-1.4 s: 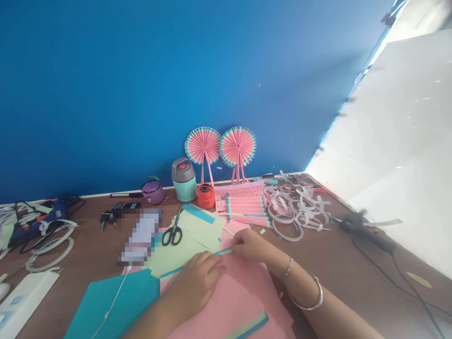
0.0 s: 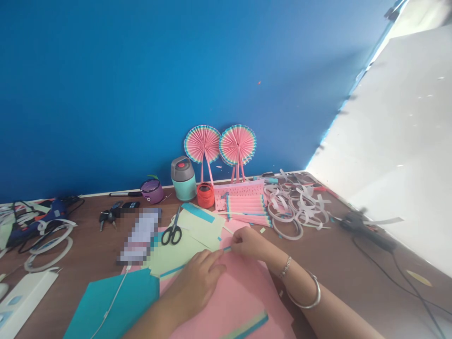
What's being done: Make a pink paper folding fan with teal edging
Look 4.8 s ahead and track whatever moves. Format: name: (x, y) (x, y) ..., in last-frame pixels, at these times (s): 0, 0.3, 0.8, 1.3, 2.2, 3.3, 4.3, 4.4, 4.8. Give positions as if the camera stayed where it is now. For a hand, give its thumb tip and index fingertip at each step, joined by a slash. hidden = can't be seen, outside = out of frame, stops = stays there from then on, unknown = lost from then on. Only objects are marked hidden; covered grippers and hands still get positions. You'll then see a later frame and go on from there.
pink paper sheet with teal edging: (220, 297) (220, 296) (220, 296) (220, 296) (220, 294) (215, 287) (202, 257) (200, 253) (200, 243)
white tape backing strip: hidden hidden (232, 230) (232, 229) (232, 230) (236, 230) (237, 214) (239, 214) hidden
left hand: (211, 275)/(226, 270) (213, 274)/(225, 272) (212, 277)/(223, 275) (212, 277)/(224, 273) (213, 276)/(224, 276) (205, 249)/(207, 256) (180, 230)/(180, 233) (178, 230)/(178, 232) (176, 229)/(175, 230)
right hand: (237, 248)/(239, 251) (238, 250)/(239, 252) (244, 248)/(246, 251) (245, 248)/(246, 249) (242, 247)/(242, 251) (238, 240)/(235, 245) (244, 223)/(236, 222) (247, 223)/(243, 228) (241, 222)/(234, 218)

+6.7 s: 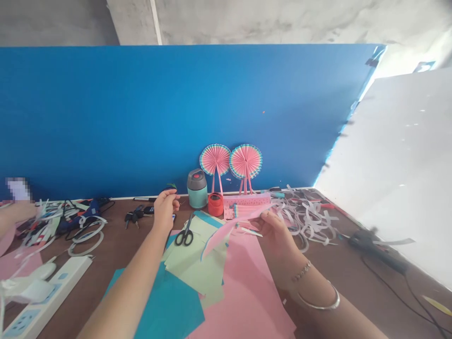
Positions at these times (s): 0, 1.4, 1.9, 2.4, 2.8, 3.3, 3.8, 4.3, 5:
pink paper sheet with teal edging: (234, 224) (226, 246) stops
left hand: (175, 195)/(176, 192) (209, 276)/(223, 258) (209, 272)/(214, 276) (212, 279)/(208, 283) (208, 271)/(207, 282) (206, 270)/(204, 280) (205, 271)/(206, 274) (207, 262)/(201, 274) (201, 272)/(199, 278)
right hand: (261, 215)/(262, 219) (252, 259)/(245, 259) (252, 275)/(246, 277) (253, 282)/(250, 280) (253, 276)/(256, 279) (253, 274)/(256, 276) (254, 277)/(246, 273) (242, 281)/(225, 281) (243, 280)/(225, 282)

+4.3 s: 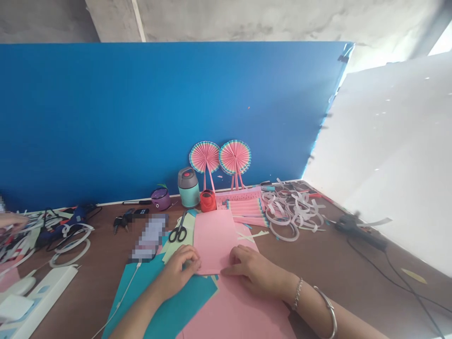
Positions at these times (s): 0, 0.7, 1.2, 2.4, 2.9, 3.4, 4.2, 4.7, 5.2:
left hand: (201, 259)/(195, 272) (195, 269)/(193, 275) (191, 268)/(194, 269) (186, 266)/(203, 273) (196, 263)/(205, 265) (200, 268)/(202, 267) (181, 243)/(174, 228) stops
right hand: (237, 274)/(220, 276) (238, 273)/(220, 277) (240, 273)/(225, 277) (243, 268)/(243, 274) (243, 266)/(243, 272) (242, 264)/(243, 256) (238, 260)/(239, 253) stops

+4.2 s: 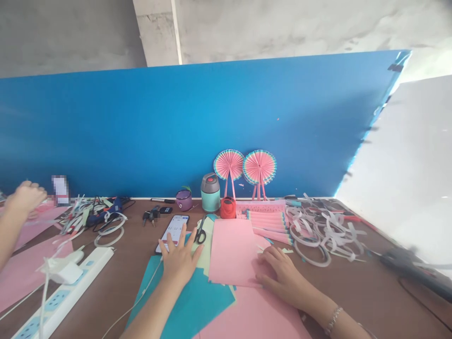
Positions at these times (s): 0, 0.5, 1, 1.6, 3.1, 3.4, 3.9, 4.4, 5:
left hand: (200, 246)/(194, 230) (202, 246)/(196, 230) (201, 246)/(196, 232) (200, 246)/(195, 232) (201, 246)/(196, 233) (201, 245)/(196, 232) (201, 245)/(197, 231) (204, 243)/(201, 228) (214, 247)/(213, 229)
right hand: (258, 275)/(259, 268) (258, 274)/(258, 265) (259, 276)/(258, 265) (259, 276)/(258, 265) (259, 275)/(258, 266) (259, 275)/(258, 265) (260, 275)/(258, 265) (259, 275)/(258, 265) (262, 267)/(261, 264)

